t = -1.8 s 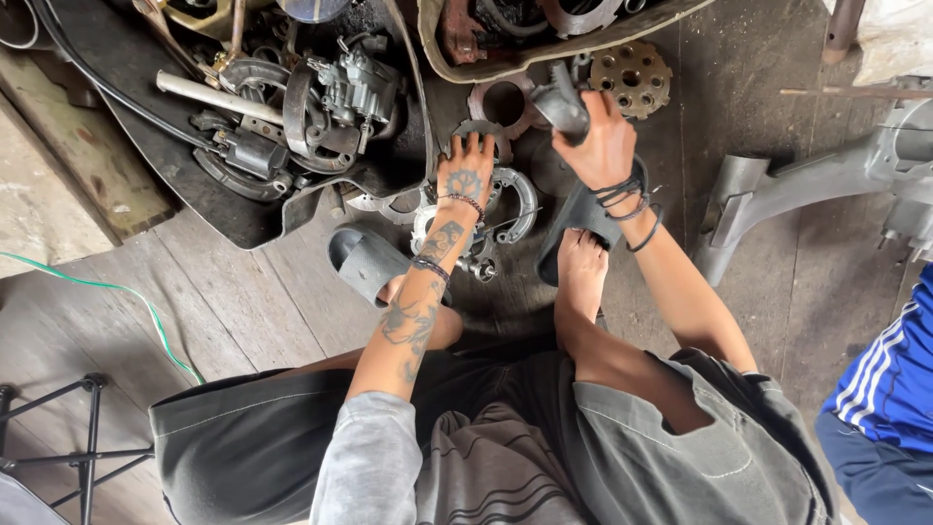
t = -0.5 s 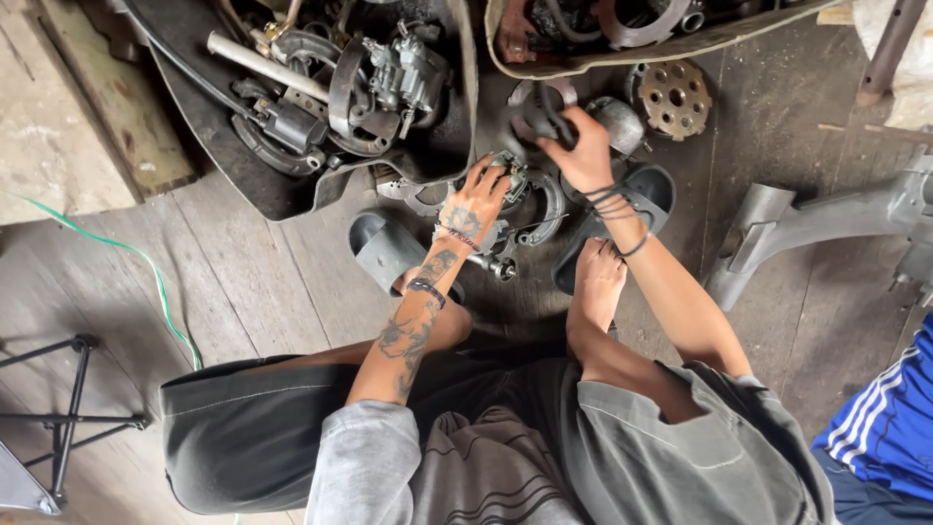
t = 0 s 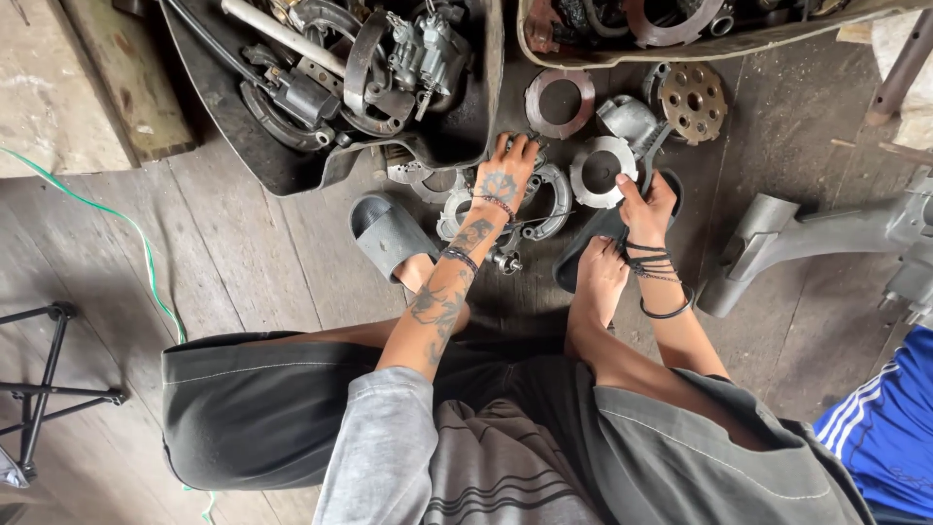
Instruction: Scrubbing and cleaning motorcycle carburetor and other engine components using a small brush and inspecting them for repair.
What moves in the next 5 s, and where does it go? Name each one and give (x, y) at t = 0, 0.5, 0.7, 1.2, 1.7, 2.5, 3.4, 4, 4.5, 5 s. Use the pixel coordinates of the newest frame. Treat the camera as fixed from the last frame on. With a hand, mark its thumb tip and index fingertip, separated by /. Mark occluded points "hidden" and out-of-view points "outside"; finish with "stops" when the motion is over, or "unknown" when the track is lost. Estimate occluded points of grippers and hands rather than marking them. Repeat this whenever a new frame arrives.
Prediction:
steel clutch plate ring: hidden (500, 181) (468, 215) stops
dark splined clutch disc: (404, 169) (404, 169) (404, 169) (404, 169) (402, 170) (429, 180) (567, 97) stops
left hand: (521, 147)/(530, 149) (518, 188)/(515, 169) (439, 200)/(426, 190) (420, 181)/(404, 168) (430, 190)/(410, 169) (455, 208)/(437, 190) (582, 138)/(575, 112) (425, 202)/(416, 193) (419, 177)/(397, 177) (420, 182)/(405, 180)
right hand: (620, 172)/(635, 191) (607, 170)/(622, 174) (619, 163)/(628, 169) (632, 174)/(638, 159) (633, 174)/(633, 161) (632, 172)/(633, 158) (633, 174)/(634, 164) (626, 173)/(628, 159) stops

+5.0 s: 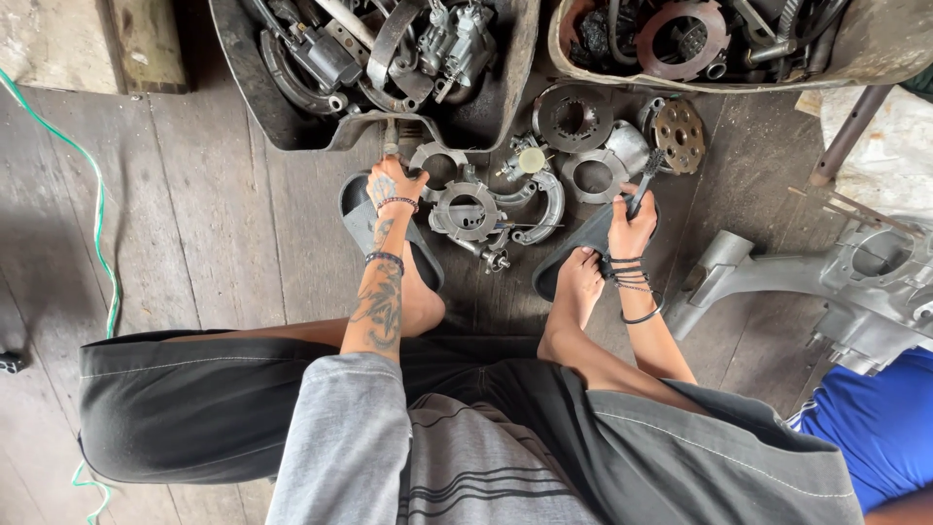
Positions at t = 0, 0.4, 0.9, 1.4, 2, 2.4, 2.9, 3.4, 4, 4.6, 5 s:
small dark scrubbing brush: (646, 181) (638, 186) (673, 119) hidden hidden (734, 474) (809, 252) (708, 249) (649, 433) outside (885, 419)
silver tabbed clutch plate ring: (439, 171) (420, 179) (529, 230) outside outside outside outside (569, 471) outside outside outside
left hand: (421, 174)/(406, 170) (408, 186)/(399, 177) (477, 281)/(476, 221) unknown
right hand: (619, 196)/(621, 185) (615, 197)/(616, 186) (660, 147)/(656, 140) outside unknown

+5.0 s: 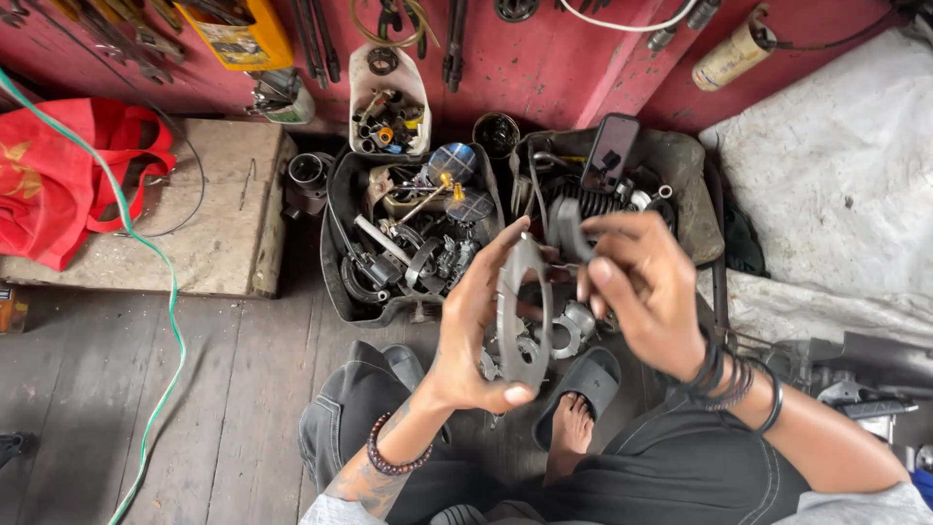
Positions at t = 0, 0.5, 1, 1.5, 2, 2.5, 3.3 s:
small dark scrubbing brush: (574, 239) (574, 247) (547, 242) (520, 222) (535, 192) (517, 228) (507, 236)
silver tabbed clutch plate ring: (523, 316) (528, 339) (549, 323) (529, 302) (543, 269) (525, 305) (504, 294)
left hand: (532, 406)/(524, 225) (505, 397)/(557, 253) (529, 391)/(580, 266) (529, 358)/(549, 232) (540, 307)/(564, 210) (510, 236)/(545, 230) (544, 297)/(527, 236)
right hand: (605, 260)/(587, 224) (595, 271)/(600, 260) (589, 266)/(567, 261) (589, 187)/(594, 175) (571, 164)/(630, 156) (580, 155)/(628, 154) (588, 153)/(635, 152)

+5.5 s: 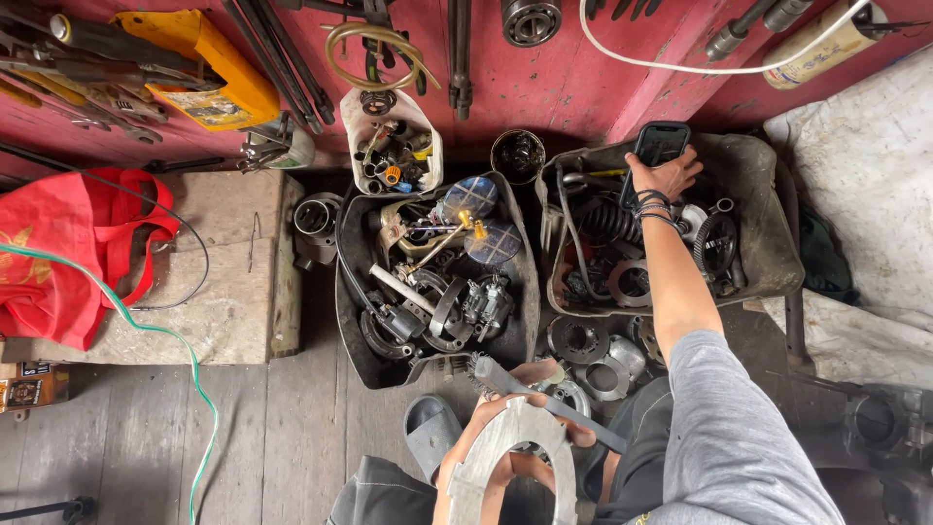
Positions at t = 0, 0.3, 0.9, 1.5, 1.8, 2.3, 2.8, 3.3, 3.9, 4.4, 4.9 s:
small dark scrubbing brush: hidden hidden (550, 390) (568, 401) (570, 481) (663, 471) outside outside outside outside outside
silver tabbed clutch plate ring: hidden hidden (524, 462) (537, 491) outside outside outside outside outside outside outside
black smartphone: (655, 155) (659, 152) (663, 155) (662, 177) (658, 244) stops
right hand: (633, 150)/(687, 145) (634, 152)/(690, 146) (633, 157)/(689, 153) (660, 182)/(690, 155) (670, 283)/(646, 271) outside/(667, 522) outside outside outside outside outside

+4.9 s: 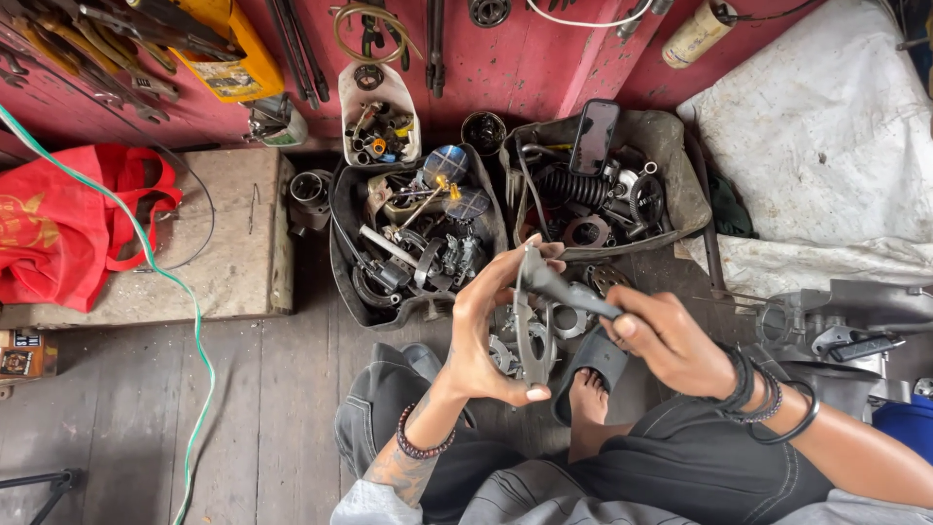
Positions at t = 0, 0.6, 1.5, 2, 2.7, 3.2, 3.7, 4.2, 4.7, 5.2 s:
small dark scrubbing brush: (573, 295) (575, 338) (568, 301) (596, 276) (587, 299) (589, 319) (586, 322) (587, 346) (582, 328) (596, 304)
silver tabbed clutch plate ring: (534, 321) (536, 325) (528, 314) (554, 312) (557, 318) (550, 320) (549, 322) (552, 325) (555, 330) (565, 332)
left hand: (561, 399)/(546, 244) (556, 411)/(557, 261) (540, 393)/(537, 237) (570, 384)/(550, 234) (576, 387)/(556, 247) (564, 398)/(555, 245) (560, 394)/(560, 250) (570, 397)/(558, 248) (570, 403)/(562, 256) (575, 404)/(566, 256)
right hand: (621, 310)/(607, 341) (618, 333)/(588, 339) (603, 336)/(582, 334) (614, 308)/(601, 259) (603, 320)/(601, 282) (599, 338)/(593, 299) (602, 342)/(592, 303) (604, 354)/(595, 316) (603, 350)/(598, 313) (610, 340)/(600, 300)

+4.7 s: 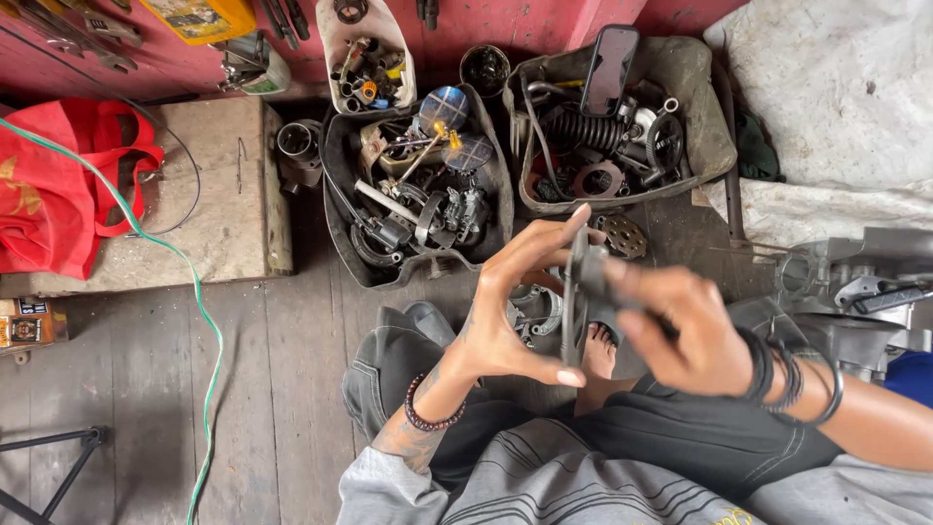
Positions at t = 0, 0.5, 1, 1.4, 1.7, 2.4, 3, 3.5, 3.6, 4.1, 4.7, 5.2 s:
small dark scrubbing brush: (604, 289) (621, 262) (601, 321) (621, 262) (615, 273) (591, 330) (582, 330) (586, 268) (571, 277) (601, 280) (603, 279) (613, 272)
silver tabbed clutch plate ring: (574, 298) (586, 300) (566, 296) (585, 305) (584, 306) (542, 280) (489, 245) (516, 271) (484, 261) (495, 275) (553, 302) (551, 295)
left hand: (589, 380)/(587, 211) (594, 381)/(591, 209) (579, 382)/(584, 207) (592, 386)/(595, 218) (591, 383)/(588, 207) (560, 369)/(536, 183) (490, 324)/(446, 154) (537, 343)/(506, 195) (497, 327)/(465, 189) (483, 340)/(480, 192) (535, 362)/(586, 237) (529, 352)/(590, 236)
right hand: (625, 312)/(623, 272) (633, 301)/(626, 258) (617, 333)/(608, 293) (632, 295)/(629, 251) (629, 306)/(626, 266) (606, 351)/(582, 314) (604, 348)/(569, 319) (607, 294)/(594, 258) (601, 300)/(580, 273) (615, 283)/(615, 266) (618, 273)/(609, 268) (605, 283)/(603, 271)

